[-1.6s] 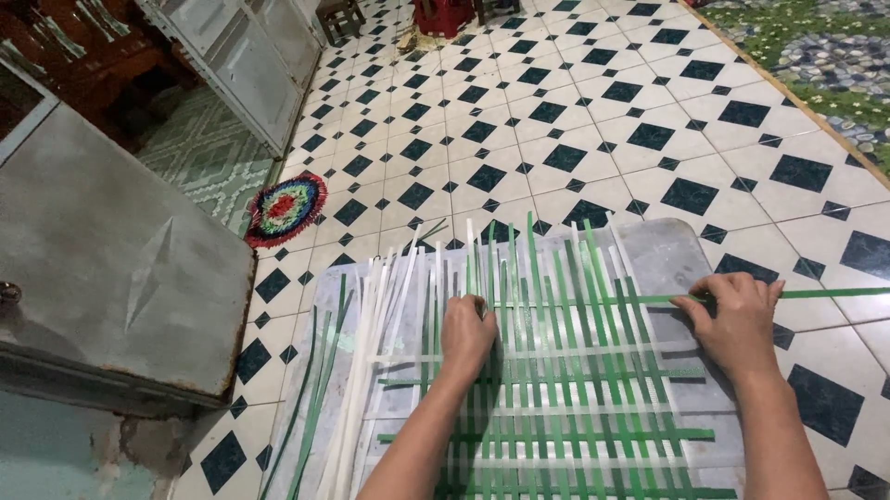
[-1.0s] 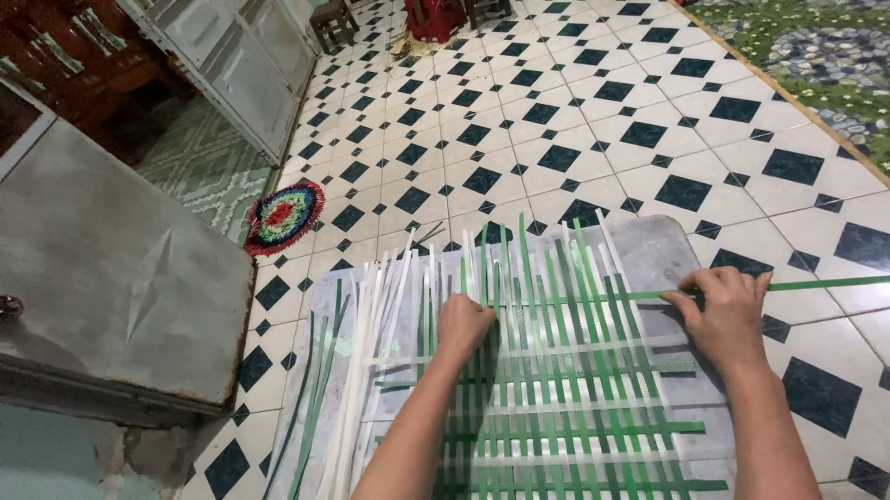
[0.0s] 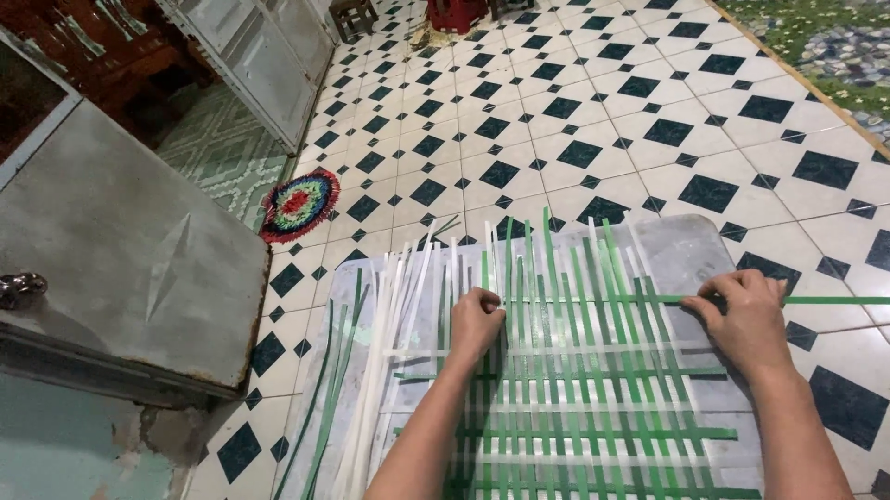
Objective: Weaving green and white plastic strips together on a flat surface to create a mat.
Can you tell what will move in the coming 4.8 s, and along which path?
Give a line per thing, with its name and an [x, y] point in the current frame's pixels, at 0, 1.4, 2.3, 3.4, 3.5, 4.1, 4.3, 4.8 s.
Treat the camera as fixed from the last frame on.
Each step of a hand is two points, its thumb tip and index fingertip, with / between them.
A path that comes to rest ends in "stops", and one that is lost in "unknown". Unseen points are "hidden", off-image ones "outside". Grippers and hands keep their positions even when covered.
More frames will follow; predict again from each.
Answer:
green plastic strip: [691, 299] [716, 304] [689, 299] stops
left hand: [498, 313]/[499, 302] [500, 321]/[499, 326] [493, 314]/[483, 323] [482, 333]/[481, 337] [480, 334]/[482, 339] [476, 334]/[485, 337] [485, 339]/[480, 339] [483, 339]/[482, 344]

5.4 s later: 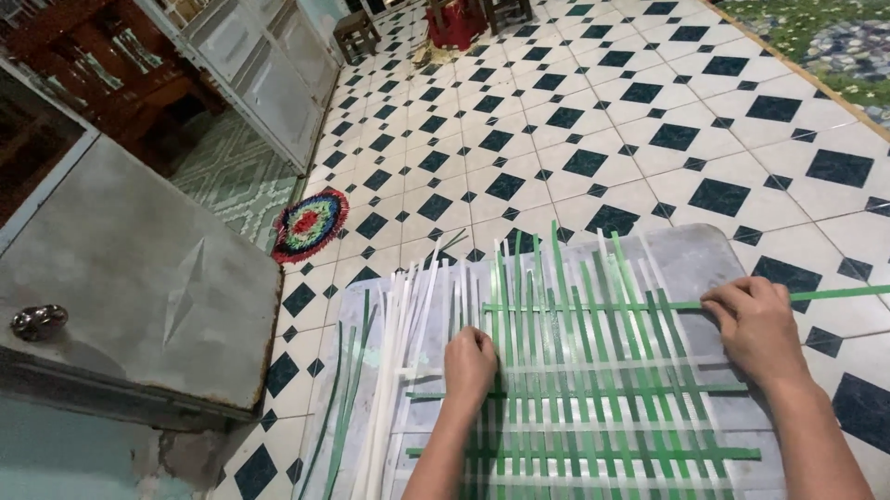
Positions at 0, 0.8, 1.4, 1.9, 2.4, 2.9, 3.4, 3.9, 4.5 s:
green plastic strip: [687, 306] [696, 306] [684, 317] [667, 314] stops
left hand: [481, 342]/[486, 344] [486, 337]/[479, 338] [470, 328]/[476, 314] [469, 330]/[471, 335] [461, 308]/[469, 308] [461, 297]/[464, 306] [474, 311]/[467, 312] [473, 309]/[473, 323] [471, 320]/[470, 329]
right hand: [710, 304]/[706, 298] [714, 306]/[706, 300] [703, 316]/[698, 310] [688, 318]/[683, 313] stops

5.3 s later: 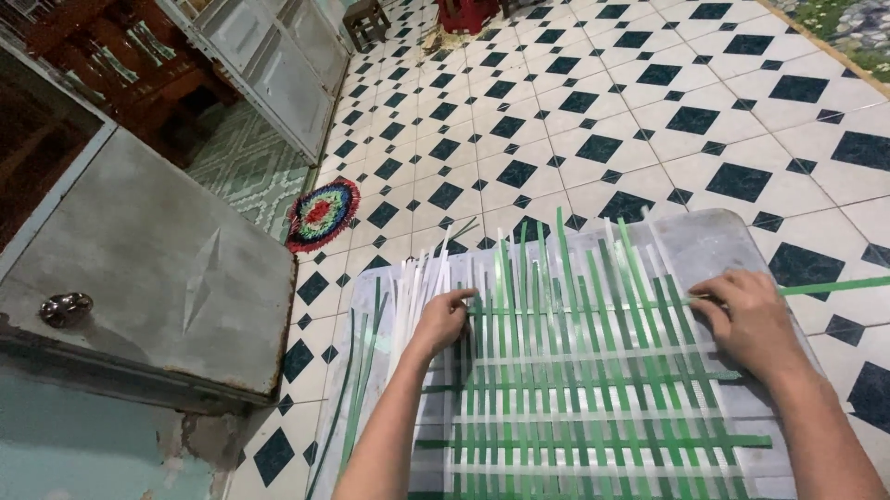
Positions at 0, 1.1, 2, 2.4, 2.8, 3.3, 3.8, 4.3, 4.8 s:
green plastic strip: [673, 303] [670, 308] [670, 305] [662, 307] [657, 303] [662, 306] [643, 308] [605, 311] [583, 318]
left hand: [461, 307]/[476, 293] [459, 303]/[459, 309] [463, 293]/[456, 299] [452, 286]/[450, 298] [442, 311]/[454, 297] [458, 369]/[443, 343] [460, 369]/[448, 346] [426, 339]/[433, 308] [425, 355]/[422, 339]
right hand: [694, 306]/[693, 297] [702, 309]/[696, 303] [696, 309]/[695, 303] [695, 309]/[695, 303] [694, 306]/[692, 293] [731, 294]/[732, 294] [692, 297]/[696, 298] [707, 293]/[707, 290] [692, 298]/[690, 299]

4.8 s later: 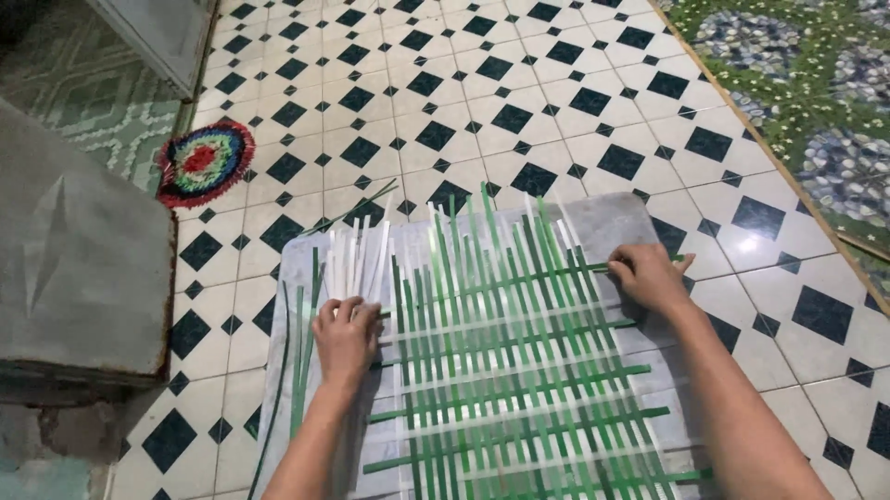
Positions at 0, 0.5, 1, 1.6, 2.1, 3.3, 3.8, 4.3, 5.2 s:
green plastic strip: [526, 279] [501, 281] [498, 284] [508, 284] [510, 303] [520, 292] [515, 299] [514, 302] [524, 302]
left hand: [380, 320]/[377, 304] [492, 369]/[478, 313] [489, 351]/[472, 303] [489, 309]/[455, 290] [486, 307]/[456, 304] [474, 317]/[431, 292] [468, 319]/[422, 282] [464, 310]/[418, 278] [472, 335]/[441, 298]
right hand: [614, 261]/[611, 262] [601, 256]/[603, 261] [604, 266]/[607, 267] [512, 293]/[534, 279] [512, 294]/[537, 299] [522, 302]/[540, 292] [524, 303]/[541, 293] [523, 302]/[544, 294] [540, 316]/[555, 274]

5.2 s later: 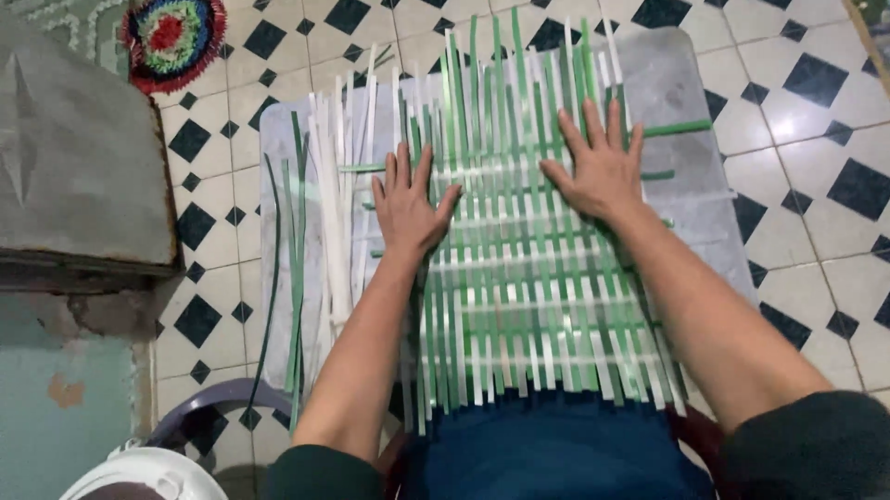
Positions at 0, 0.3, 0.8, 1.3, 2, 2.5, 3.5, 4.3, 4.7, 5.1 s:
translucent white plastic strip: hidden hidden hidden hidden hidden [318, 248] [175, 141] [739, 54] [717, 48] [688, 47]
left hand: [462, 187]/[428, 148] [490, 239]/[444, 185] [477, 210]/[446, 178] [526, 191]/[490, 143] [346, 252]/[329, 246] [304, 238]/[301, 235] outside [603, 43]/[610, 33] [601, 70]/[620, 57] [608, 63]/[617, 39]
right hand: [540, 162]/[561, 113] [553, 204]/[583, 150] [554, 215]/[580, 169] [552, 212]/[577, 165] [550, 213]/[578, 167] [553, 214]/[578, 167] [556, 217]/[579, 171] [733, 37]/[725, 10] [700, 37]/[696, 31] [680, 27]/[680, 12]

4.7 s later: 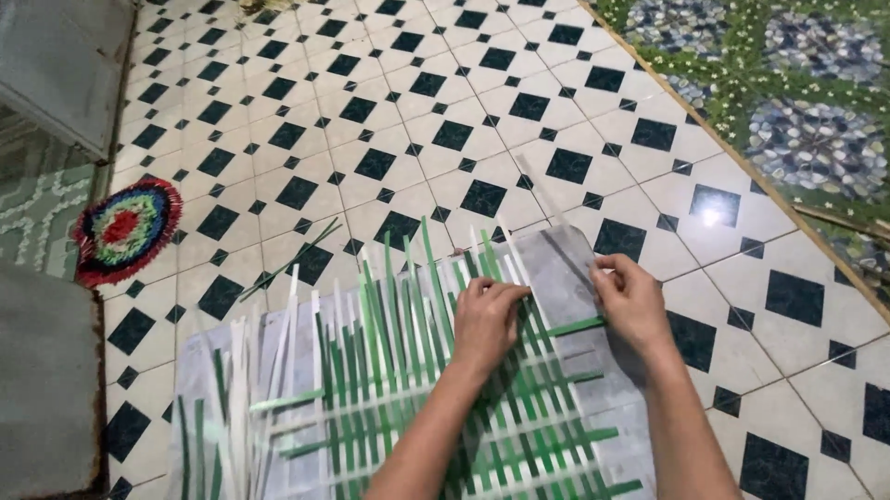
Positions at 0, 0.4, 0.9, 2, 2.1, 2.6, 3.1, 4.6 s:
translucent white plastic strip: [612, 285] [587, 277] [568, 270] [616, 303] [626, 316] [661, 319] [651, 300] [640, 314]
left hand: [514, 304]/[528, 292] [519, 288]/[522, 267] [513, 286]/[513, 273] [538, 309]/[521, 210] [538, 312]/[529, 207] [536, 307]/[544, 239] [507, 257]/[517, 254] [501, 261]/[505, 254]
right hand: [594, 277]/[589, 268] [574, 258]/[571, 244] [558, 266]/[559, 242] [590, 272]/[584, 260] [583, 278]/[572, 267] [575, 300]/[557, 297] [552, 300]/[550, 301] [551, 294]/[557, 291]

